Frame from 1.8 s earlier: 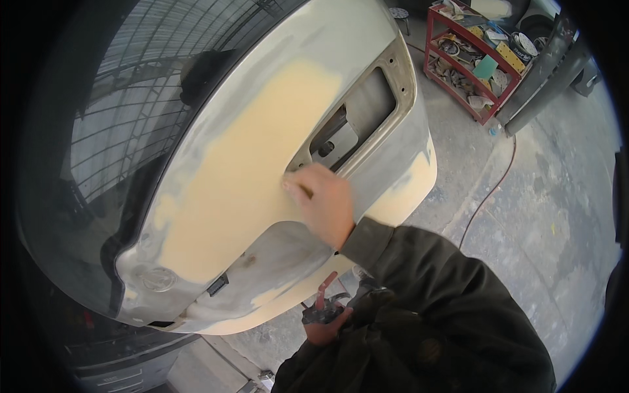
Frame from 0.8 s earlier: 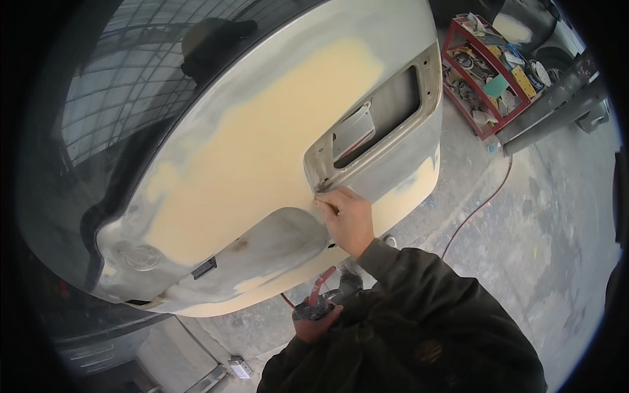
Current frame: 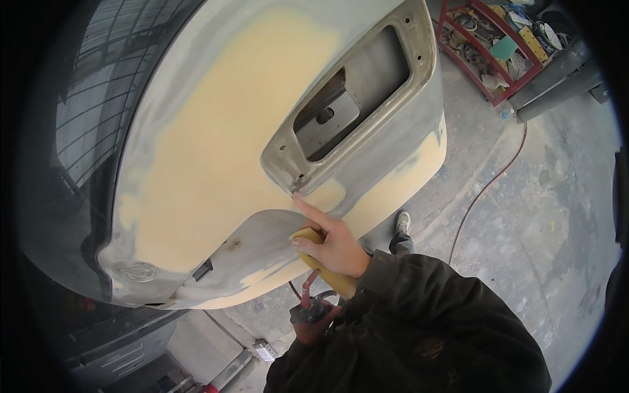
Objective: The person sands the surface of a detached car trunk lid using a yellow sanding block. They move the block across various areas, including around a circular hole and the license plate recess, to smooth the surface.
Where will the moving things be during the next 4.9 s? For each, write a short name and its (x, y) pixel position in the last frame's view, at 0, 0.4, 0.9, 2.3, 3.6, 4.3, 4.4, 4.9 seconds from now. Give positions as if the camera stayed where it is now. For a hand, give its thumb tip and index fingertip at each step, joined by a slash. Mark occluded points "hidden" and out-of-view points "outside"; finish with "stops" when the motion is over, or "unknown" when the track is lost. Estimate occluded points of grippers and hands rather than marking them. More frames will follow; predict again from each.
yellow perforated sandpaper: (319, 260) (355, 268) (363, 275) (392, 235) hidden hidden hidden (338, 226)
air blow gun with red nozzle: (309, 309) (312, 315) (318, 281) (388, 176) (370, 169) (324, 250) (317, 260) (289, 304)
left hand: (334, 310)/(293, 281) (340, 307)/(323, 298) (349, 284)/(337, 280) (379, 251)/(368, 240) (365, 245)/(355, 240) (336, 255)/(330, 254) (320, 255)/(318, 253) (310, 304)/(275, 277)
right hand: (297, 243)/(295, 196) (324, 248)/(315, 223) (363, 242)/(339, 253) (390, 244)/(405, 235) (384, 247)/(383, 235) (345, 277)/(350, 282) (335, 277)/(336, 271) (322, 224)/(324, 219)

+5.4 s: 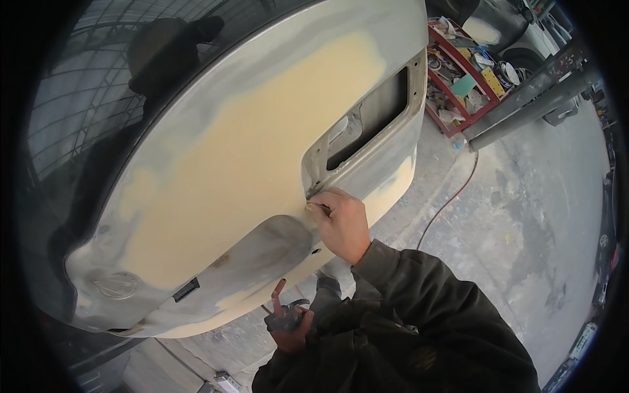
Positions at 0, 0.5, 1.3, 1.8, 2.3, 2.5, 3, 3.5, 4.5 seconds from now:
yellow perforated sandpaper: (320, 208) (313, 206) (314, 210) (374, 207) (338, 199) (342, 245) (338, 247) (334, 244) (364, 306)
air blow gun with red nozzle: (283, 317) (282, 320) (287, 319) (281, 323) (278, 324) (278, 325) (274, 327) (277, 326) (288, 299)
left hand: (308, 315)/(302, 311) (307, 314)/(301, 313) (310, 313)/(303, 312) (299, 317)/(289, 312) (300, 316)/(282, 302) (301, 319)/(282, 305) (295, 321)/(289, 321) (300, 320)/(295, 321) (308, 302)/(303, 292)
right hand: (314, 210)/(315, 202) (311, 208)/(311, 203) (314, 209)/(314, 204) (326, 218)/(316, 208) (327, 198)/(331, 192) (321, 199)/(327, 202) (319, 200)/(325, 201) (323, 200)/(326, 200) (325, 286)/(323, 260)

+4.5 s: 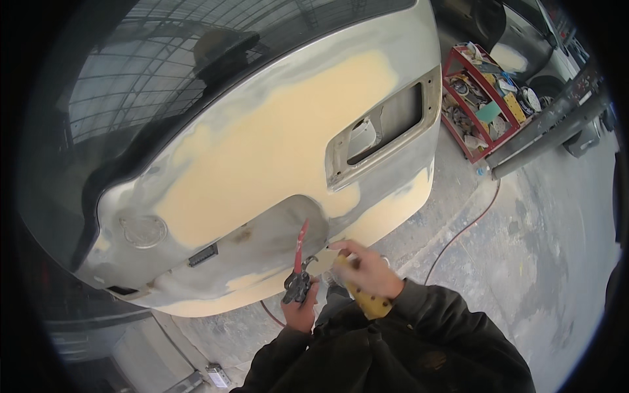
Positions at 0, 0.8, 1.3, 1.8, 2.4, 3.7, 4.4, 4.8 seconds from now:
yellow perforated sandpaper: (366, 295) (419, 304) (413, 290) (420, 294) hidden (351, 178) (346, 193) (344, 177)
air blow gun with red nozzle: (297, 282) (367, 278) (365, 251) (358, 272) (331, 314) stops
left hand: (315, 288)/(312, 278) (383, 285)/(344, 285) (390, 288)/(381, 276) (381, 286)/(375, 281) (355, 311)/(365, 319) (359, 310)/(349, 308) stops
right hand: (333, 268)/(336, 247) (373, 313)/(369, 278) (369, 277)/(374, 256) (371, 293)/(358, 263) (352, 174)/(313, 157) (323, 163)/(342, 159) (321, 186)/(344, 184) (313, 160)/(338, 164)

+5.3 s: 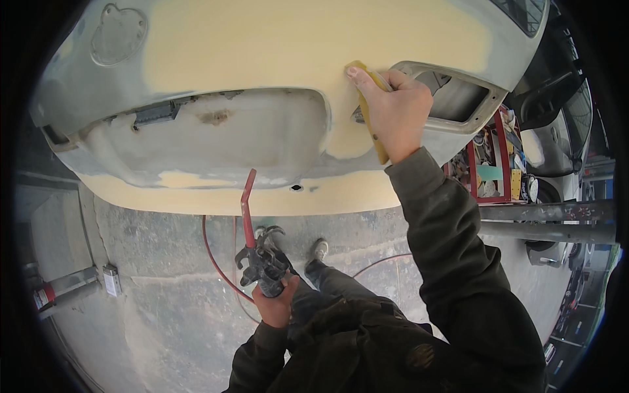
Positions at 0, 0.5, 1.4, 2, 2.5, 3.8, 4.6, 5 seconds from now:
yellow perforated sandpaper: (367, 110) (358, 95) (263, 56) (258, 79) (192, 76) (243, 63) (368, 165) (363, 158)
air blow gun with red nozzle: (262, 263) (266, 262) (275, 272) (261, 283) (261, 287) (267, 285) (264, 281) (247, 289)
left hand: (293, 279)/(284, 272) (297, 276)/(287, 270) (298, 284)/(291, 283) (280, 295)/(273, 299) (278, 298)/(271, 303) (287, 296)/(279, 300) (280, 294)/(274, 297) (265, 300)/(261, 301)
right hand: (350, 70)/(363, 87) (341, 85)/(359, 95) (265, 72)/(285, 57) (249, 83)/(263, 73) (196, 87)/(211, 70) (251, 80)/(263, 62) (343, 113)/(367, 119) (345, 113)/(365, 128)

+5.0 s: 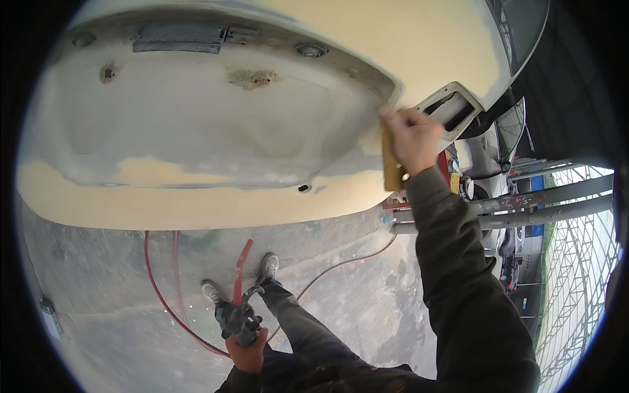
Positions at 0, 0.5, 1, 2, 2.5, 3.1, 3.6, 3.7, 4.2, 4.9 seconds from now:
yellow perforated sandpaper: (391, 157) (372, 181) (324, 290) (378, 141) (391, 128) (376, 150) (398, 133) (383, 142) (389, 135) (365, 150)
air blow gun with red nozzle: (239, 320) (234, 319) (258, 269) (248, 292) (222, 298) (225, 296) (230, 299) (232, 300) (225, 302) (222, 307)
left hand: (266, 329)/(261, 331) (254, 332)/(249, 337) (287, 291)/(280, 276) (269, 308)/(262, 301) (249, 315)/(243, 308) (248, 310)/(242, 313) (255, 314)/(249, 310) (254, 313)/(248, 312) (250, 315)/(244, 311) (248, 317)/(242, 313)
right hand: (383, 113)/(391, 130) (366, 128)/(378, 142) (294, 263)/(283, 270) (364, 137)/(378, 143) (368, 131)/(380, 145) (367, 147)/(379, 156) (382, 125)/(386, 135) (370, 133)/(377, 139) (364, 132)/(376, 136) (359, 141)/(372, 145)

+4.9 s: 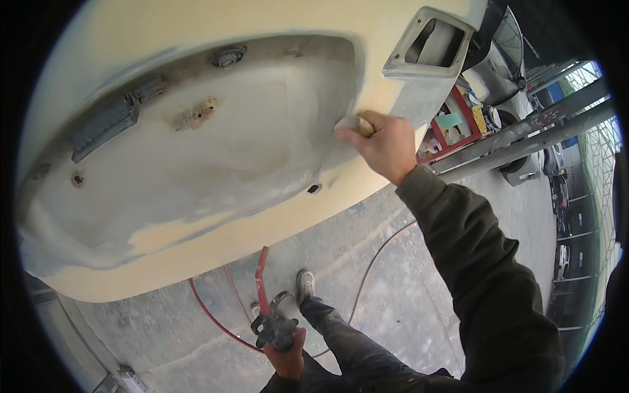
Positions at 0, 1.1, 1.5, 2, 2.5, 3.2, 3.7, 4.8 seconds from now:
yellow perforated sandpaper: (356, 127) (383, 47) (385, 81) (363, 47) (356, 55) (338, 54) (351, 54) (363, 98)
air blow gun with red nozzle: (275, 329) (275, 329) (277, 323) (287, 316) (292, 316) (293, 313) (288, 317) (283, 316)
left hand: (302, 331)/(296, 329) (299, 329)/(294, 332) (300, 325)/(295, 326) (307, 319)/(301, 322) (311, 318)/(305, 319) (314, 313)/(309, 315) (310, 314)/(302, 316) (304, 316)/(299, 319)
right hand: (344, 121)/(362, 118) (361, 49)/(383, 49) (375, 83)/(392, 76) (358, 42)/(372, 32) (349, 41)/(372, 39) (328, 42)/(347, 32) (340, 42)/(355, 33) (358, 64)/(388, 67)

